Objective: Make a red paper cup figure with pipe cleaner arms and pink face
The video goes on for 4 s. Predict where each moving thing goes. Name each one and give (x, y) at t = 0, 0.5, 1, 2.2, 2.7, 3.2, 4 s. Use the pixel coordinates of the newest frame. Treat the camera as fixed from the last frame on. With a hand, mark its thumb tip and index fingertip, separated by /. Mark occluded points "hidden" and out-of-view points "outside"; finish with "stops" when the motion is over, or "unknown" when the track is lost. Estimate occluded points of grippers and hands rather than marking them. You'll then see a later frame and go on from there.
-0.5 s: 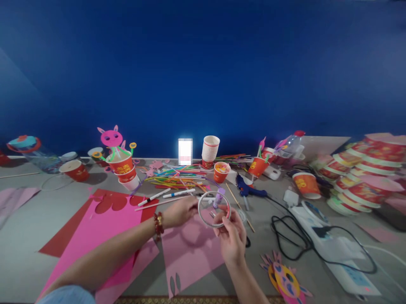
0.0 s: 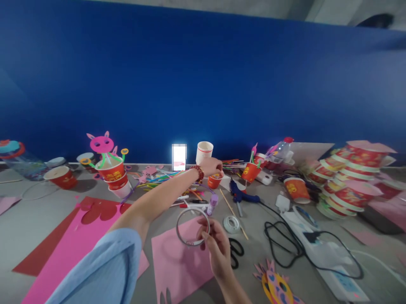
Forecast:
thin white tape roll: (193, 227) (195, 218) (158, 209) (143, 193) stops
white marker with black cap: (144, 205) (144, 205) (144, 205) (144, 205) (144, 205) (185, 200) (185, 196)
left hand: (225, 171)/(226, 166) (212, 167)/(214, 168) (153, 199)/(158, 196) (163, 199)/(165, 199) (149, 207)/(154, 205) (180, 203)/(181, 200) (167, 216)/(172, 218)
right hand: (204, 230)/(199, 222) (205, 222)/(201, 218) (184, 235)/(182, 230) (183, 239)/(180, 240) (180, 245)/(176, 246) (181, 247)/(177, 248) (180, 243)/(177, 246)

